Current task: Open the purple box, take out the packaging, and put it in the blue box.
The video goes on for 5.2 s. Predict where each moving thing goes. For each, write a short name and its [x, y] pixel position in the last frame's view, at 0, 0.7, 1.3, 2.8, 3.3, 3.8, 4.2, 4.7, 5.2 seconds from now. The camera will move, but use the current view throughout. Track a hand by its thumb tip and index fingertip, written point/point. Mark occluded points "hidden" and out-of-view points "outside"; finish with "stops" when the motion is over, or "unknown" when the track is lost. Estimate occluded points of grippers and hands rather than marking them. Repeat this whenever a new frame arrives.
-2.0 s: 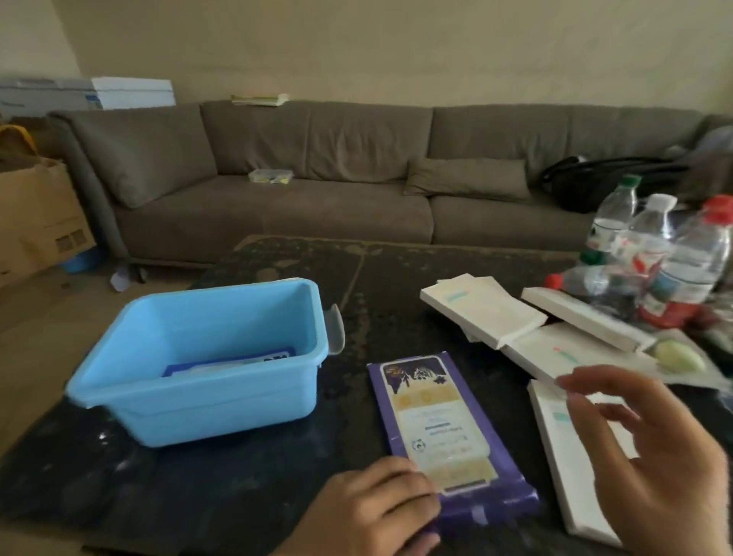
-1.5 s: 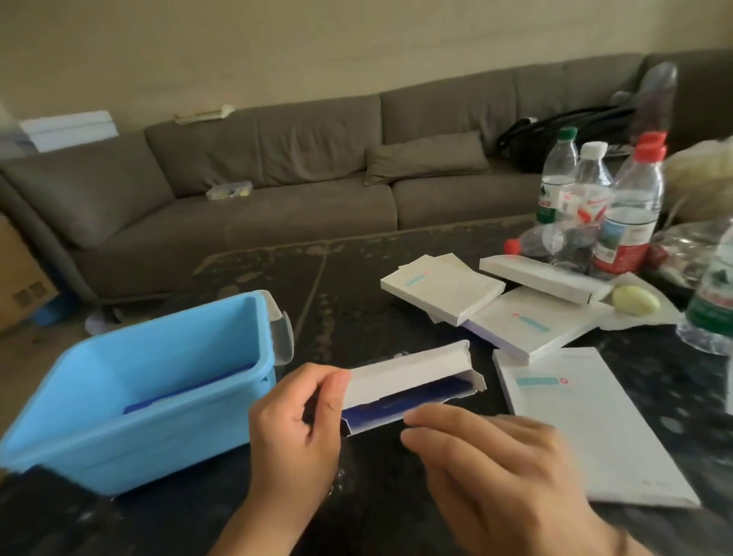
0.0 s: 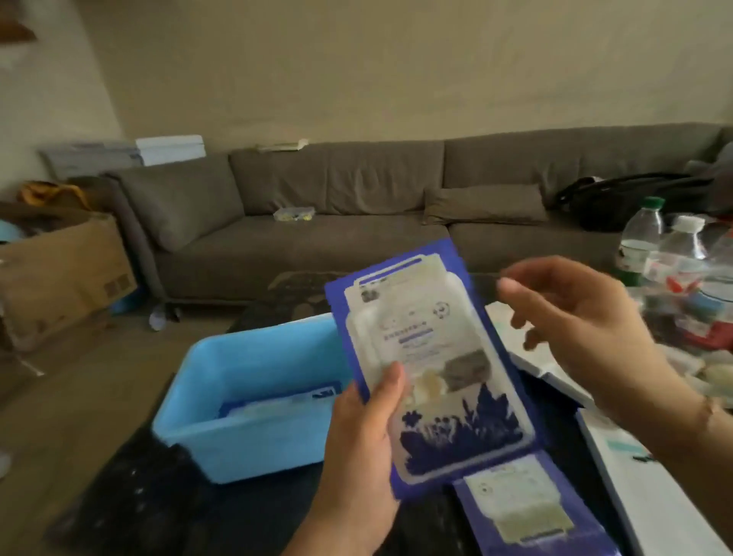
purple cardboard box: [527, 510] [527, 510] [527, 510] [527, 459] [525, 437] [521, 435] [530, 436] [526, 435] [517, 434]
purple face mask sachet: [433, 365] [272, 365] [275, 404] [286, 399] stops
left hand: [403, 359]/[415, 335] [176, 372]/[170, 353] [163, 355]/[161, 340] [469, 391]/[475, 364] [461, 364]/[463, 346] [443, 378]/[470, 370] [471, 388]/[473, 365] [474, 384]/[477, 372] [486, 397]/[484, 381]
right hand: [498, 277]/[494, 268] [305, 333]/[299, 334] [300, 404]/[317, 383] [617, 392]/[552, 390] [638, 424]/[556, 347] [572, 369]/[567, 375] [574, 375]/[555, 360] [553, 384]/[547, 376] [525, 384]/[516, 393]

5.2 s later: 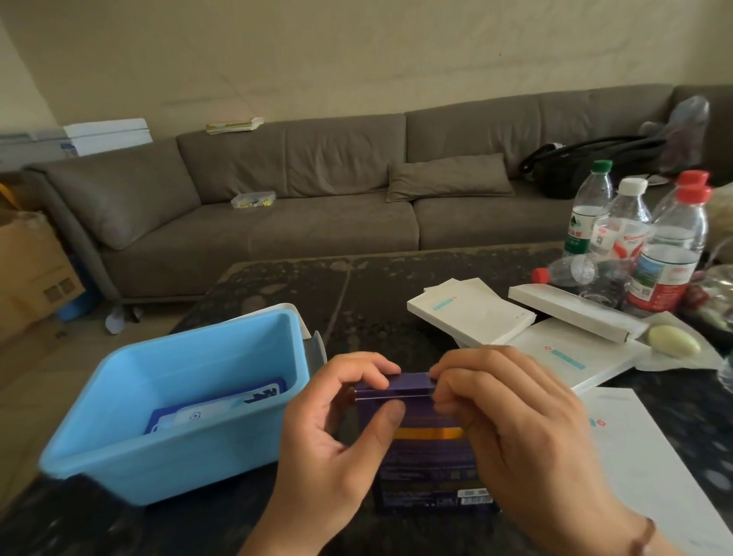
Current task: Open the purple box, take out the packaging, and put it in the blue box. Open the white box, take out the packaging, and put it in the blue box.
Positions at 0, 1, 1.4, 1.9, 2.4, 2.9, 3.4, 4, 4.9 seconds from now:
purple cardboard box: [426, 441] [423, 451] [372, 346] stops
white cardboard box: [470, 311] [470, 311] [470, 311] [467, 309] [442, 373] [441, 445] [442, 455] [435, 461] [431, 466]
left hand: [400, 399]/[395, 382] [371, 476]/[370, 421] [393, 453]/[393, 445] [432, 460]/[430, 475] [454, 445]/[428, 391] [450, 493]/[454, 446] [442, 497]/[458, 456] [430, 513]/[449, 466] [427, 514]/[446, 467]
right hand: [446, 379]/[437, 389] [460, 482]/[426, 423] [373, 391]/[371, 375] [466, 352]/[467, 314] [476, 395]/[470, 385] [468, 416]/[476, 357] [451, 390]/[453, 382] [459, 401]/[460, 395] [464, 410]/[458, 407]

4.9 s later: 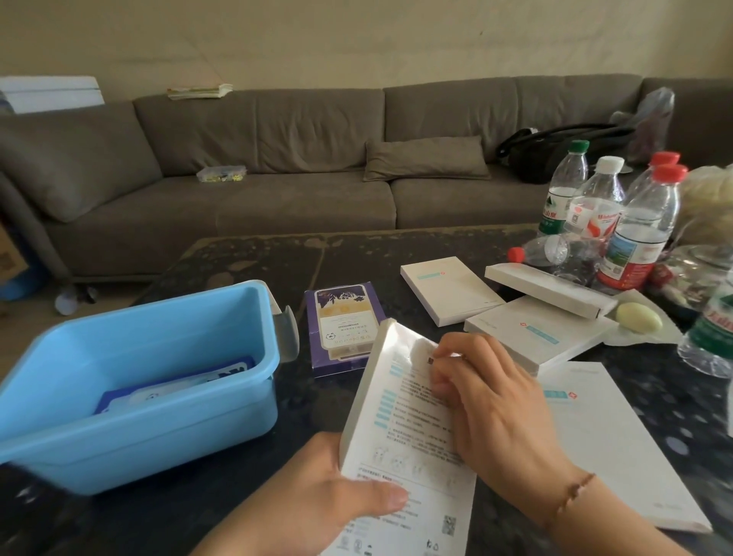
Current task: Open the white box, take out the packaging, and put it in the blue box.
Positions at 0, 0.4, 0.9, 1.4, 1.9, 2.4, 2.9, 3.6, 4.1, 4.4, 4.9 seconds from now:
white cardboard box: [407, 441] [409, 456] [369, 488] [371, 506] [364, 510] [356, 519] [355, 514] [376, 472] [384, 467] [404, 444] [436, 427]
left hand: [403, 490]/[423, 442] [377, 491]/[378, 450] [340, 479]/[342, 461] [323, 503]/[338, 483] [324, 484]/[323, 455] [322, 478]/[326, 450] [323, 473]/[326, 444] [328, 451]/[325, 436] [337, 468]/[335, 434] [347, 462]/[338, 416] [386, 453]/[363, 418]
right hand: [442, 383]/[437, 380] [492, 326]/[478, 350] [474, 350]/[454, 363] [431, 445]/[414, 430] [435, 440]/[416, 437] [450, 516]/[414, 458] [446, 515]/[416, 455] [447, 447]/[451, 356] [464, 430]/[458, 361] [492, 419]/[497, 385] [506, 428]/[493, 431]

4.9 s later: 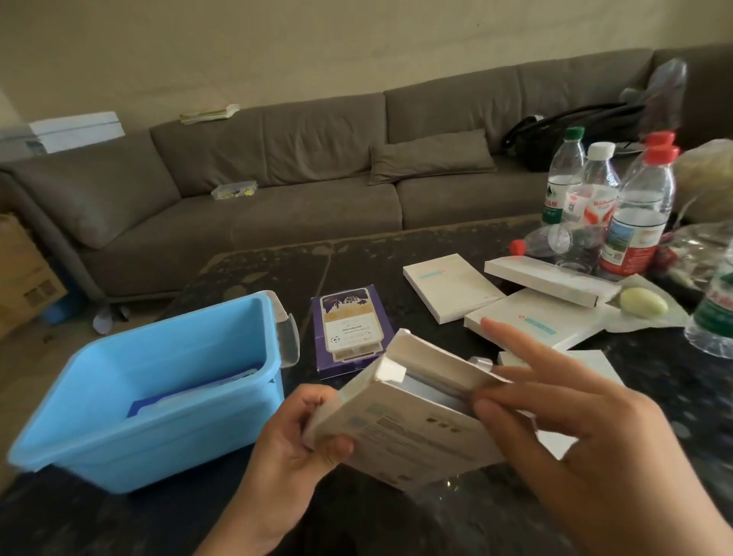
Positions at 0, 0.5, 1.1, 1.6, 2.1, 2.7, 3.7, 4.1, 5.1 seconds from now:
white cardboard box: [412, 418] [429, 405] [446, 396] [414, 420] [388, 440] [388, 440] [388, 440] [388, 440] [405, 420]
white face mask sachet: hidden hidden hidden hidden outside [220, 357] [206, 396] [173, 394] [173, 394]
left hand: [367, 444]/[352, 414] [388, 438]/[371, 412] [398, 399]/[389, 379] unknown
right hand: [469, 416]/[457, 419] [488, 426]/[454, 406] [502, 435]/[476, 427] unknown

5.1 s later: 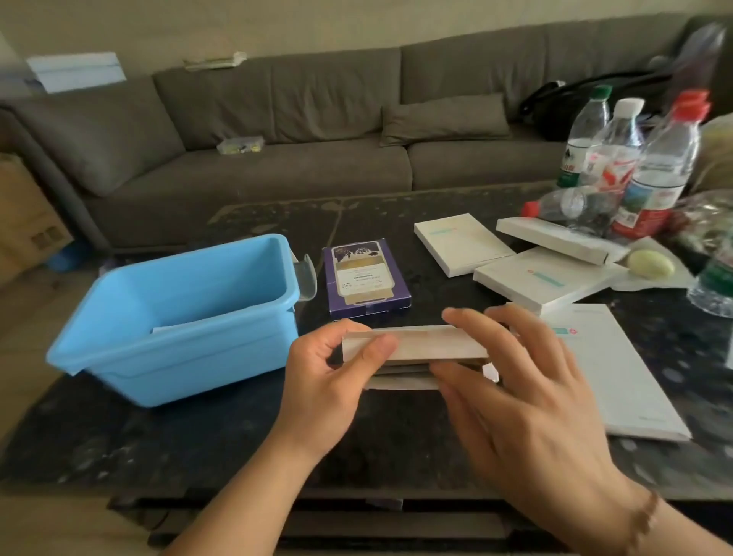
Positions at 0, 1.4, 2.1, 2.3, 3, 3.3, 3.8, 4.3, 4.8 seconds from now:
white cardboard box: [415, 355] hidden [411, 373] [411, 373] [411, 373] [411, 373] [411, 373] [411, 373] [423, 346]
white face mask sachet: hidden [395, 414] [239, 310] [168, 214] [196, 331] [189, 334] [198, 321] stops
left hand: [394, 333]/[397, 335] [350, 401]/[382, 378] [161, 279]/[193, 283] outside [5, 275]/outside [7, 275]/outside [296, 374]/[284, 376] [383, 426]/[378, 426] [384, 321]/[395, 343]
right hand: [449, 377]/[445, 370] [417, 352]/[416, 318] [274, 310]/[265, 296] [200, 211]/[197, 204] [204, 336]/[224, 315] [192, 335]/[212, 324] [202, 265]/[196, 251] [427, 414]/[418, 432] [425, 390]/[430, 385]

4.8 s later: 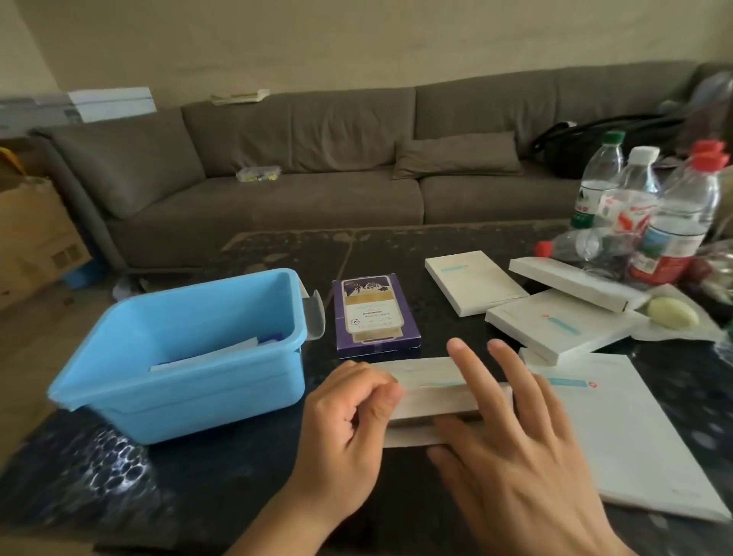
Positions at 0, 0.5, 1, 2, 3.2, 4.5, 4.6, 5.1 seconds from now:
white cardboard box: [433, 395] [430, 399] [381, 407] [381, 407] [381, 407] [431, 386] [428, 382] [434, 390]
white face mask sachet: hidden [429, 477] [433, 479] [177, 260] [177, 365] [233, 357] stops
left hand: [393, 374]/[403, 396] [405, 389]/[414, 414] [384, 399]/[424, 443] [88, 304]/[106, 318] [148, 378]/[119, 313] [406, 364]/[412, 380] [401, 355]/[408, 387] [417, 366]/[424, 374]
right hand: [434, 449]/[440, 442] [442, 483]/[445, 495] [448, 396]/[450, 394] [218, 264]/[223, 260] [186, 372]/[156, 356] [450, 417]/[452, 410] [444, 425]/[450, 429] [439, 436]/[454, 436]

